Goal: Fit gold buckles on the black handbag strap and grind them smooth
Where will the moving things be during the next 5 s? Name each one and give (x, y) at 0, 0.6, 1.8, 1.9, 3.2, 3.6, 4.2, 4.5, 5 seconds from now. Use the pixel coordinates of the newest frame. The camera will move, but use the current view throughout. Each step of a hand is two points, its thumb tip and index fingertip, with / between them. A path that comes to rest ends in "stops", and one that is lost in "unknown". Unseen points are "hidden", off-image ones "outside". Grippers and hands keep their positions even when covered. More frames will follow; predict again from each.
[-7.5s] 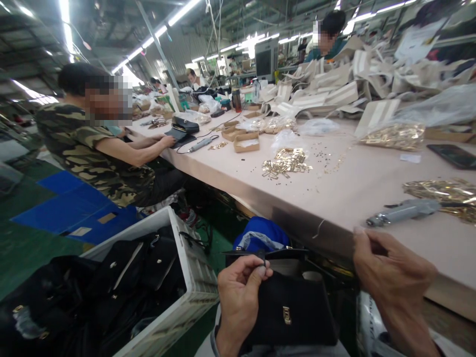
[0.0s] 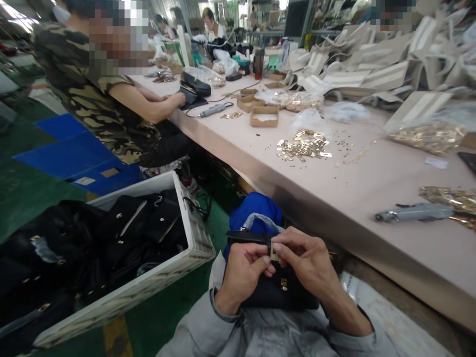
black handbag: (277, 280) (274, 282) (272, 277) (271, 277) (267, 280) stops
gold buckle: (274, 253) (273, 263) (272, 261) (270, 261) (269, 266) (269, 269) (270, 264) (270, 263) (266, 263)
left hand: (274, 260)/(281, 256) (276, 260)/(276, 262) (272, 250)/(269, 262) (272, 251)/(268, 264) (267, 254)/(264, 270) (272, 255)/(269, 268) (273, 253)/(267, 252) (274, 252)/(268, 257) (272, 249)/(263, 253)
right hand: (276, 244)/(274, 246) (269, 250)/(268, 253) (275, 254)/(272, 254) (272, 252)/(270, 253) (267, 255)/(267, 253) (268, 263)/(272, 257) (265, 267)/(274, 260) (266, 268)/(275, 260) (279, 274)/(263, 264)

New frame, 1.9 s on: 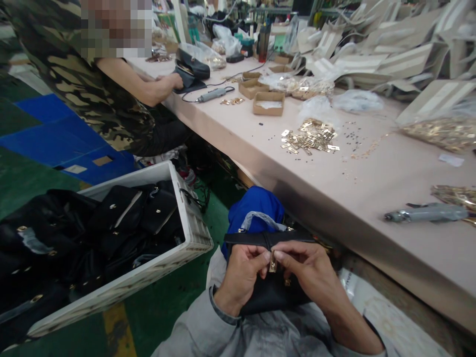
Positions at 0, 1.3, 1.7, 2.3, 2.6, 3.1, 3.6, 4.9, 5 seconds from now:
black handbag: (274, 281) (269, 283) (269, 286) (269, 285) (270, 285) (269, 284) (283, 292) (275, 285) (275, 284)
gold buckle: (273, 263) (271, 268) (271, 271) (272, 266) (272, 265) (269, 265) (270, 249) (268, 239) (268, 239)
left hand: (275, 253)/(271, 266) (270, 255)/(266, 272) (275, 256)/(271, 270) (277, 255)/(269, 253) (278, 254)/(270, 258) (276, 250)/(265, 253) (274, 253)/(272, 241) (265, 239)/(270, 248) (266, 239)/(270, 248)
right hand: (276, 254)/(272, 253) (269, 256)/(269, 253) (270, 265)/(274, 258) (268, 270)/(276, 261) (268, 271)/(278, 261) (282, 277)/(266, 267) (273, 243)/(273, 249) (268, 231)/(275, 248) (267, 234)/(275, 247)

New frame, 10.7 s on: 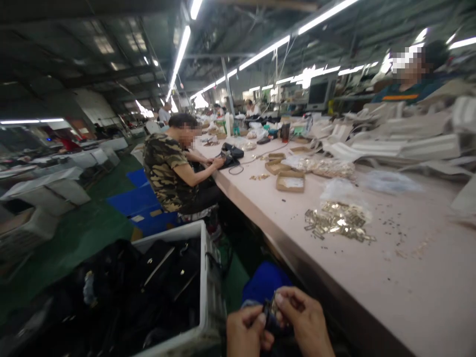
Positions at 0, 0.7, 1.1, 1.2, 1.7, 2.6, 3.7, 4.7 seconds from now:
black handbag: (279, 343) outside outside outside outside outside stops
gold buckle: (271, 309) (263, 316) (263, 317) (263, 316) (265, 317) (264, 317) (266, 321) (267, 323)
left hand: (270, 304)/(270, 313) (266, 316)/(273, 315) (266, 318)/(272, 313) (264, 319)/(271, 311) (264, 321)/(270, 313) (266, 329)/(268, 314) (261, 330)/(271, 324) (265, 331)/(273, 330)
right hand: (275, 297)/(273, 298) (264, 303)/(266, 305) (264, 304)/(267, 307) (265, 303)/(268, 307) (266, 305)/(269, 307) (269, 314)/(262, 309) (270, 313)/(261, 311) (270, 323)/(264, 322)

